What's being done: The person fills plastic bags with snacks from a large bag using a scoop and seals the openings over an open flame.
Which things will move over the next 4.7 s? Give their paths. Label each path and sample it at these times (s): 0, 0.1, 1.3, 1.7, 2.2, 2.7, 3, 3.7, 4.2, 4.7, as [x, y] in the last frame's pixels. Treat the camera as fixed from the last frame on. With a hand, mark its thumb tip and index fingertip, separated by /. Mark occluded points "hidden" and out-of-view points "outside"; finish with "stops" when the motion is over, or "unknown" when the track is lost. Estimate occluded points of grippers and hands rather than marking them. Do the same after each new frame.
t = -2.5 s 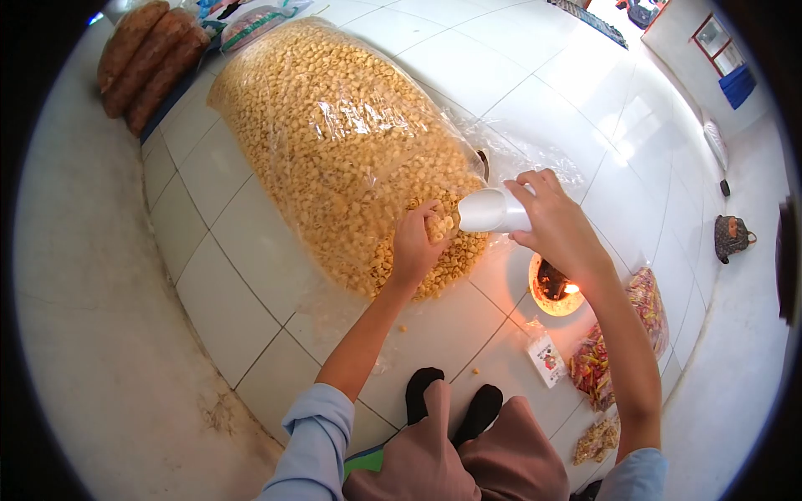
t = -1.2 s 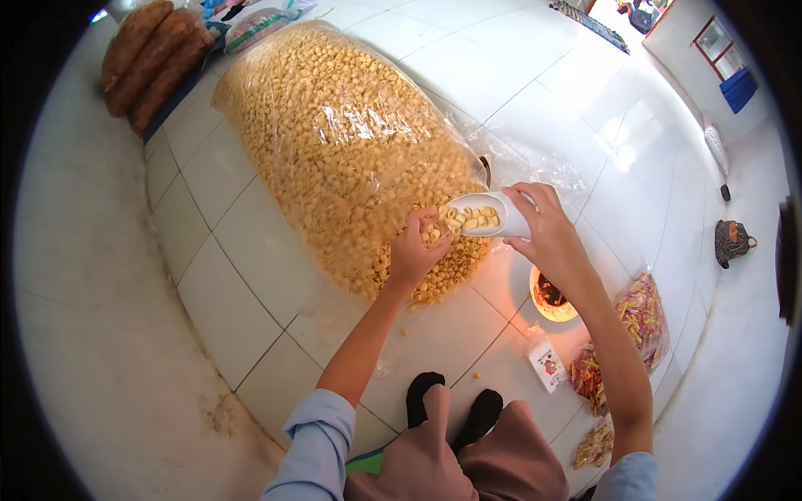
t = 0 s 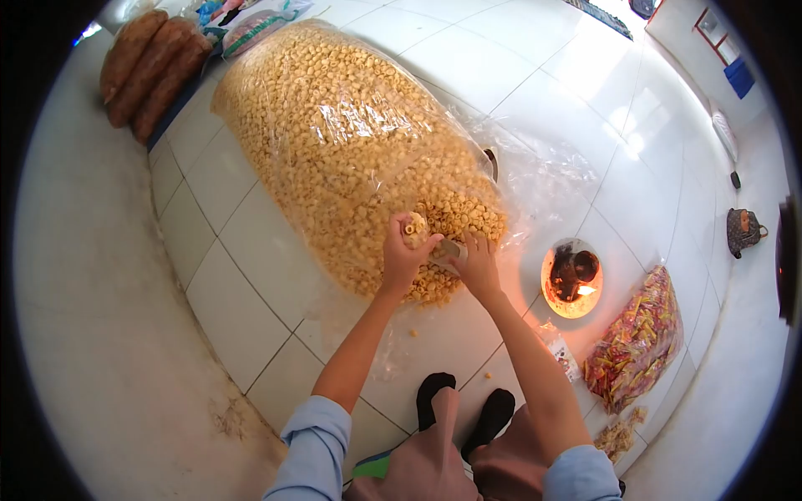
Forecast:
small clear bag of snacks: [414, 229] [419, 229] [711, 315] [648, 280] [633, 284] [633, 326] [611, 360] [607, 366] [631, 370] [639, 372]
red and yellow seasoning sachet: hidden hidden hidden hidden hidden hidden hidden [619, 372] [673, 379] [651, 373]
left hand: [438, 236]/[413, 217] [442, 235]/[419, 213] [738, 282]/[733, 243] [634, 281]/[637, 252] [638, 262]/[641, 247] [642, 337]/[640, 301] [614, 377]/[618, 349] [608, 382]/[608, 360] [632, 382]/[635, 359] [633, 382]/[639, 354]
right hand: [453, 260]/[466, 231] [455, 248]/[469, 220] [737, 285]/[732, 267] [688, 273]/[686, 259] [662, 263]/[661, 258] [652, 309]/[653, 308] [655, 376]/[655, 367] [618, 370]/[624, 368] [678, 387]/[681, 383] [659, 380]/[662, 373]

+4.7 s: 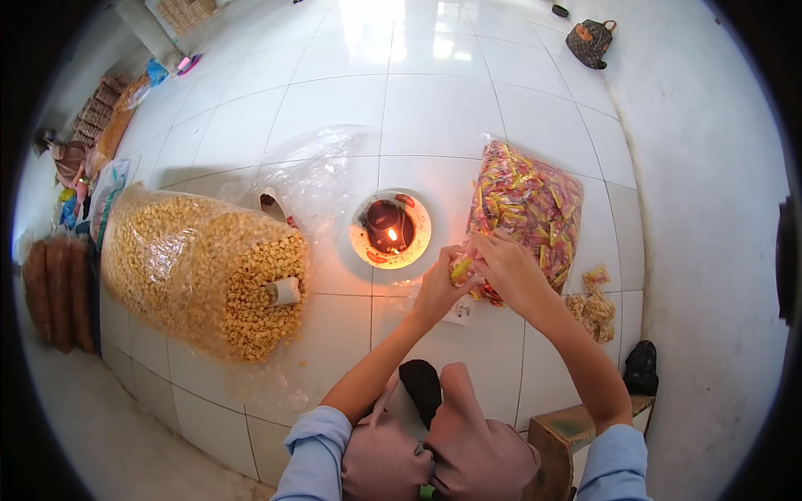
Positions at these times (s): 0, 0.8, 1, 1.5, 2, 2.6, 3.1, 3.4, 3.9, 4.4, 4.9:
white plastic scoop: [283, 292] [283, 292] [283, 292] [283, 292] [283, 292] [283, 292] [268, 284] [234, 278] [261, 266] [271, 297] [268, 299]
small clear bag of snacks: [461, 271] [451, 267] [445, 266] [410, 264] [320, 295] [245, 334] [242, 327] [236, 314] [227, 319] [225, 318] [210, 281]
red and yellow seasoning sachet: [460, 267] [436, 254] [430, 251] [415, 242] hidden hidden hidden hidden hidden hidden hidden
left hand: [480, 280]/[461, 251] [473, 277]/[457, 252] [469, 274]/[452, 250] [436, 268]/[417, 245] [352, 293]/[326, 268] [255, 332]/[246, 323] [253, 321]/[240, 319] [248, 309]/[232, 305] [237, 313]/[223, 310] [228, 311]/[222, 307] [209, 279]/[199, 264]
right hand: [483, 264]/[479, 255] [473, 259]/[471, 252] [457, 264]/[454, 249] [425, 269]/[428, 258] [322, 291]/[321, 282] [250, 300]/[249, 283] [276, 297]/[258, 271] [241, 287]/[209, 265] [264, 283]/[241, 256] [248, 296]/[244, 273] [202, 262]/[203, 258]

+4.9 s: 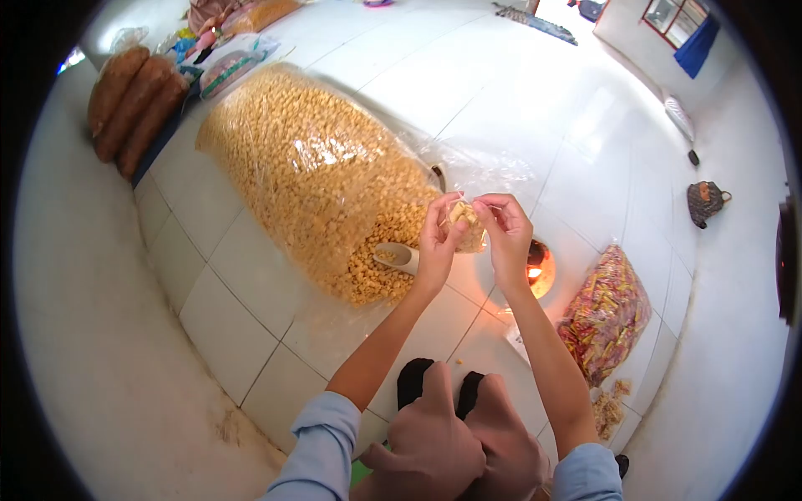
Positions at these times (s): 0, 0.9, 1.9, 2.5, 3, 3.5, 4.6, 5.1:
small clear bag of snacks: [466, 224] [637, 273] [549, 268] [540, 264] [530, 273] [522, 291] [580, 294] [591, 288]
left hand: [470, 222]/[456, 201] [635, 218]/[630, 218] [534, 242]/[534, 240] [534, 253]/[540, 242] [522, 253]/[524, 248] [527, 263]/[525, 263] [581, 279]/[584, 274] [579, 266]/[567, 228]
right hand: [477, 205]/[478, 202] [672, 242]/[666, 236] [574, 257]/[577, 254] [562, 266]/[567, 255] [549, 267]/[553, 263] [543, 269]/[547, 267] [609, 284]/[607, 277] [613, 275]/[610, 272]

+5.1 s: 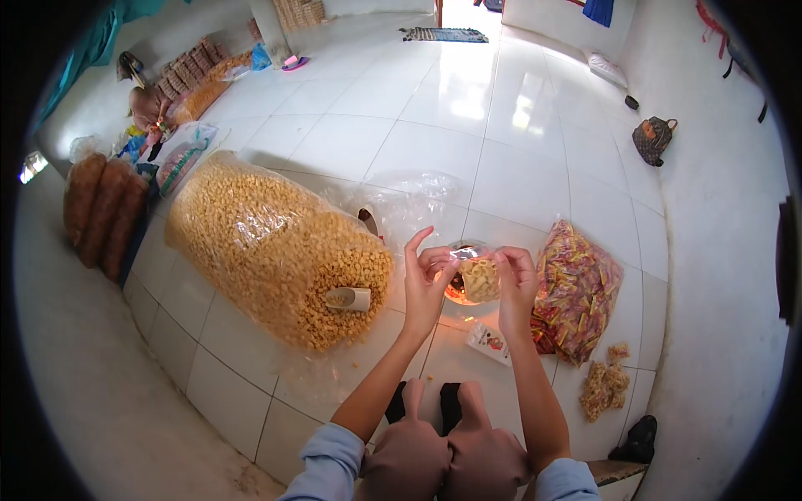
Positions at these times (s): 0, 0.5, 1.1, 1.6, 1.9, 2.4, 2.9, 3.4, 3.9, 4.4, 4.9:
small clear bag of snacks: [477, 276] [470, 275] [464, 279] [464, 287] [468, 308] [465, 325] [467, 323] [476, 311] [476, 308] [481, 306] [482, 316]
left hand: [456, 260]/[434, 231] [451, 258]/[450, 250] [448, 260]/[448, 250] [460, 267]/[458, 258] [459, 276]/[457, 275] [457, 301]/[455, 303] [458, 302]/[455, 305] [460, 291]/[456, 293] [459, 289]/[457, 291] [465, 286]/[463, 288] [472, 296]/[468, 299]
right hand: [498, 256]/[497, 254] [498, 259]/[502, 253] [492, 259]/[496, 252] [484, 265]/[487, 258] [482, 276]/[487, 266] [474, 300]/[472, 302] [475, 299]/[473, 302] [476, 288]/[474, 290] [477, 285]/[474, 286] [483, 281]/[479, 283] [480, 292]/[480, 294]

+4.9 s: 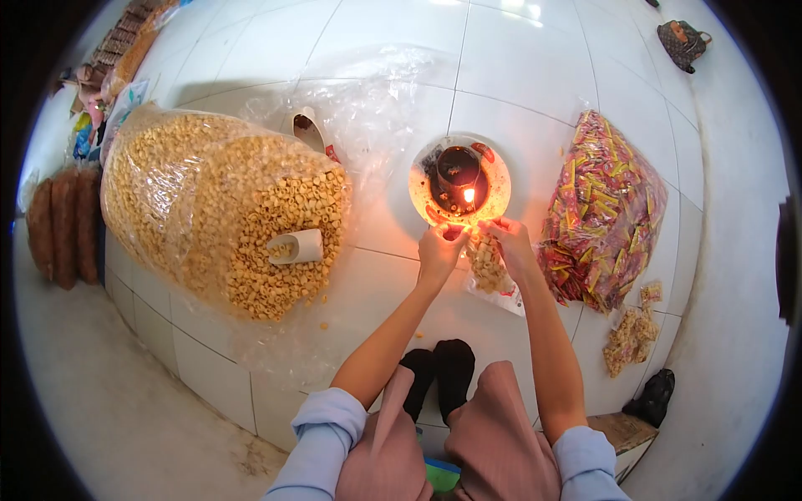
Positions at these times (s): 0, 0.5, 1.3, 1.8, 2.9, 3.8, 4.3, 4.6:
small clear bag of snacks: [485, 259] [481, 263] [484, 253] [482, 241] [489, 260] [471, 251] stops
left hand: [468, 230]/[463, 232] [466, 230]/[460, 234] [450, 225]/[451, 228] [448, 215]/[448, 216] [470, 229]/[466, 231] [451, 213]/[455, 209] [448, 221]/[453, 222] [447, 222]/[441, 216]
right hand: [482, 222]/[481, 223] [489, 222]/[485, 224] [487, 215]/[485, 217] [484, 206]/[481, 206] [515, 208]/[504, 218] [486, 215]/[484, 217] stops

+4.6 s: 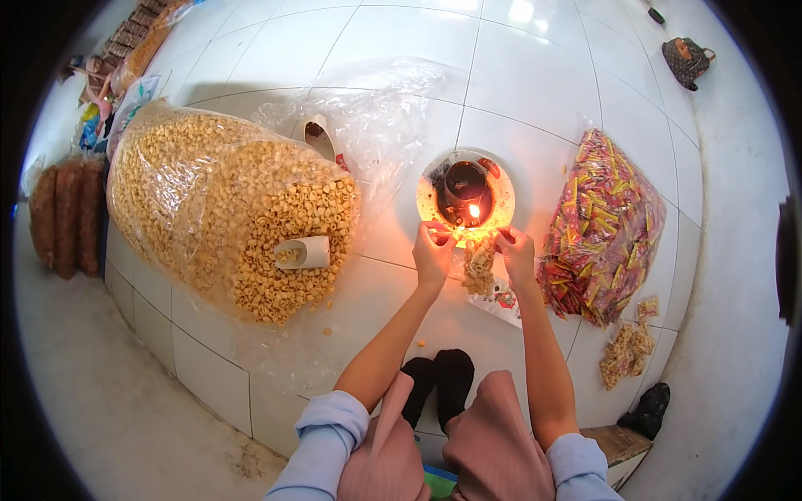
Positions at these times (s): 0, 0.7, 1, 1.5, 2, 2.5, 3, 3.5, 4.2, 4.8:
small clear bag of snacks: [479, 266] [478, 255] [479, 252] [484, 250] [493, 255] [521, 307] [564, 353] [692, 425] [688, 364] [641, 351]
left hand: [453, 234]/[447, 228] [454, 226]/[432, 224] [456, 221]/[433, 221] [465, 220]/[440, 219] [475, 226]/[450, 223] [447, 276]/[440, 269] [507, 323]/[503, 296] [710, 418]/[724, 373] [679, 369]/[682, 353] [629, 355]/[631, 349]
right hand: [493, 232]/[491, 233] [495, 223]/[494, 223] [494, 218]/[494, 218] [501, 218]/[500, 218] [509, 224]/[509, 225] [545, 277]/[544, 270] [609, 327]/[611, 315] [748, 405]/[746, 377] [686, 370]/[682, 365] [640, 366]/[637, 368]

